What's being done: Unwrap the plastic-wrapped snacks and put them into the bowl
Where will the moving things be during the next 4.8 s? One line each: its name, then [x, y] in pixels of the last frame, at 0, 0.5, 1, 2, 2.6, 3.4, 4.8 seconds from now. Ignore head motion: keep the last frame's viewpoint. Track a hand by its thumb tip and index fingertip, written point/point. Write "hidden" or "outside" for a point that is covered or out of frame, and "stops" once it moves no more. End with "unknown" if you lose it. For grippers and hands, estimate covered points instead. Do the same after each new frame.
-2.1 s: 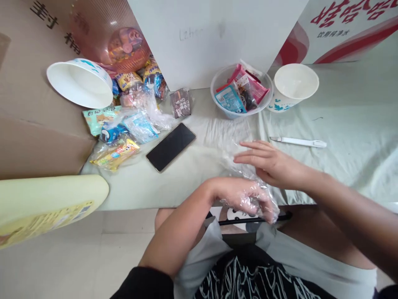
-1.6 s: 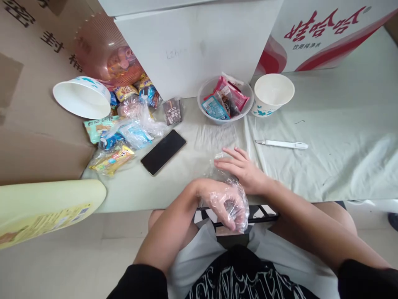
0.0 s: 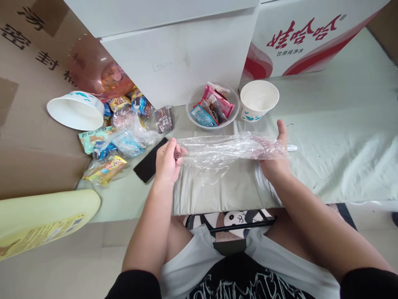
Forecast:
clear plastic wrap sheet: [224, 151] [225, 149] [223, 152] [217, 153] [214, 161] [213, 146] [207, 191]
left hand: [177, 133]/[177, 151] [175, 132]/[177, 149] [177, 134]/[178, 149] [181, 139]/[180, 152] [175, 135]/[179, 146] [183, 143]/[164, 135] [205, 154]/[200, 162]
right hand: [259, 142]/[275, 119] [254, 144]/[259, 130] [272, 138]/[258, 125] [254, 143]/[264, 125] [247, 150]/[244, 144] [260, 140]/[259, 141] [229, 196]/[221, 185]

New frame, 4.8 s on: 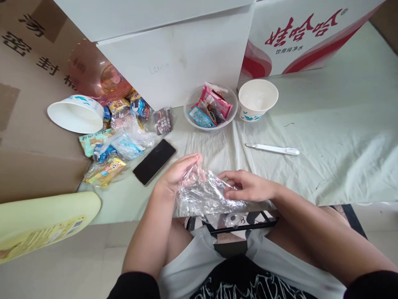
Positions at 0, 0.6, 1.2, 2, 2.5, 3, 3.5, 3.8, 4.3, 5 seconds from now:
clear plastic wrap sheet: [205, 194] [227, 160] [225, 165] [223, 165] [221, 166] [221, 167] [223, 180] [220, 179] [223, 172] [225, 172]
left hand: [202, 156]/[198, 164] [190, 146]/[217, 144] [222, 164]/[212, 145] [212, 160]/[214, 152] [209, 160]/[209, 163] [211, 166]/[209, 170] [209, 160]/[207, 169] [207, 157]/[206, 164] [222, 165]/[220, 170] [207, 159]/[210, 169]
right hand: [227, 198]/[219, 187] [232, 162]/[234, 165] [233, 162]/[238, 153] [235, 164]/[228, 160] [234, 164]/[228, 165] [236, 173]/[230, 175] [235, 169]/[234, 159] [225, 176]/[228, 176] [229, 168]/[229, 170] [241, 160]/[236, 167]

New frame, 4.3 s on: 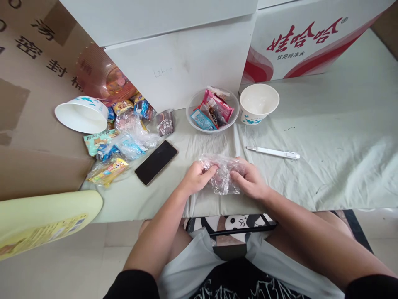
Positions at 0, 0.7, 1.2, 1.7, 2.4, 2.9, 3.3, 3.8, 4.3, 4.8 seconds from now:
clear plastic wrap sheet: [223, 174] [225, 174] [222, 155] [224, 165] [260, 104] stops
clear plastic wrap sheet: [144, 108] [144, 108] [144, 108] [144, 108] [144, 108] [144, 108] [144, 108] [146, 113] [165, 106] [183, 155]
blue cookie packet: [144, 110] [144, 110] [144, 110] [144, 110] [144, 110] [144, 110] [144, 110] [151, 108] [163, 106] [181, 160]
red-brown snack packet: hidden hidden hidden hidden hidden hidden hidden hidden [144, 110] [173, 152]
left hand: [222, 167]/[220, 172] [208, 161]/[211, 171] [206, 158]/[206, 158] [222, 167]/[224, 163] [259, 105]/[263, 102] [231, 167]/[232, 174] [223, 184]/[217, 188] [203, 179]/[196, 185] [185, 163]/[189, 165] [167, 147]/[173, 150]
right hand: [229, 170]/[229, 172] [241, 163]/[236, 170] [230, 167]/[237, 168] [229, 171]/[230, 171] [318, 115]/[288, 126] [280, 147]/[274, 152] [171, 153]/[169, 154] [142, 125]/[140, 120] [150, 122]/[145, 108] [158, 125]/[159, 116]

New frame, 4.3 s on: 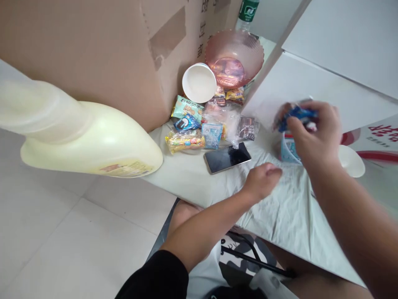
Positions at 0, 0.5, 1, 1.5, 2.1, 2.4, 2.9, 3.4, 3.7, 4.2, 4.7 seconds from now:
clear plastic wrap sheet: [295, 118] [269, 163] [264, 171] [297, 195] [298, 176] [292, 172] [297, 178] [298, 188] [294, 187] [289, 184] [299, 188]
blue cookie packet: [296, 118] [270, 167] [257, 179] [293, 192] [305, 181] [296, 175] [304, 176] [302, 188] [297, 193] [292, 188] [299, 194]
red-brown snack packet: [286, 112] [272, 157] [268, 173] [303, 195] [304, 178] [294, 174] [299, 178] [301, 187] [299, 192] [294, 185] [299, 186]
white utility knife: [334, 206] [334, 206] [334, 206] [334, 206] [334, 206] [339, 202] [314, 194] [329, 197] [356, 203] stops
left hand: [283, 173]/[281, 176] [271, 149]/[271, 155] [266, 148]/[290, 164] [311, 188]/[302, 187] [311, 176]/[296, 162] [294, 158]/[288, 162] [309, 186]/[294, 167] [300, 187]/[293, 177] [293, 169]/[282, 177] [272, 163]/[270, 168] [296, 182]/[284, 173]
right hand: [283, 124]/[287, 111] [264, 126]/[263, 119] [260, 138]/[254, 130] [312, 193]/[307, 189] [331, 202]/[332, 194] [330, 201]/[327, 198] [308, 196]/[298, 205] [323, 196]/[318, 192] [301, 211]/[299, 194] [314, 204]/[313, 193] [326, 202]/[322, 208]

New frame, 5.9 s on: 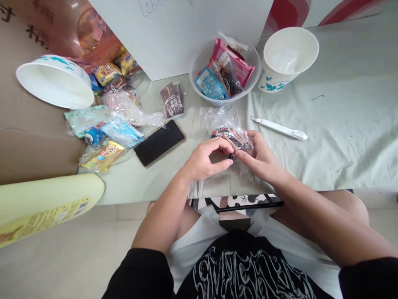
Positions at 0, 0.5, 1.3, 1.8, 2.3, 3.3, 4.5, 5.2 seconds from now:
clear plastic wrap sheet: [231, 140] [235, 155] [232, 155] [220, 149] [223, 152] [211, 154] [214, 151] [207, 155]
blue cookie packet: [230, 145] [223, 148] [231, 146] [293, 125] [257, 95] [196, 46] [197, 57] [197, 57]
red-brown snack packet: [231, 137] [228, 145] [239, 142] [307, 96] [275, 75] [220, 37] [268, 72] [242, 78]
left hand: [232, 161]/[229, 157] [215, 139]/[208, 146] [222, 137]/[218, 149] [192, 121]/[192, 139] [206, 132]/[203, 141] [206, 141]/[201, 152] [210, 142]/[203, 155] [204, 141]/[197, 153]
right hand: [234, 151]/[238, 139] [260, 141]/[253, 131] [235, 152]/[239, 137] [289, 137]/[294, 105] unknown

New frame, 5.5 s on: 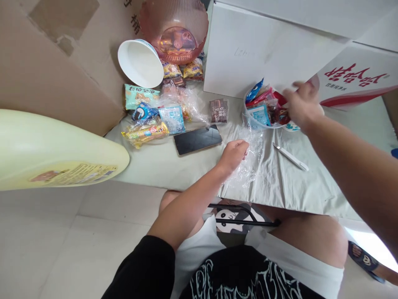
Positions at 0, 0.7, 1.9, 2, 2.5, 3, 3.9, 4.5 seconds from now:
clear plastic wrap sheet: [247, 156] [256, 151] [272, 157] [271, 153] [275, 148] [270, 145] [269, 148] [266, 159]
left hand: [247, 145]/[243, 153] [253, 142]/[244, 161] [246, 151]/[244, 142] [245, 145]/[240, 138] [241, 129]/[235, 126] [240, 128]/[235, 127] [244, 137]/[239, 139] [245, 135]/[238, 143]

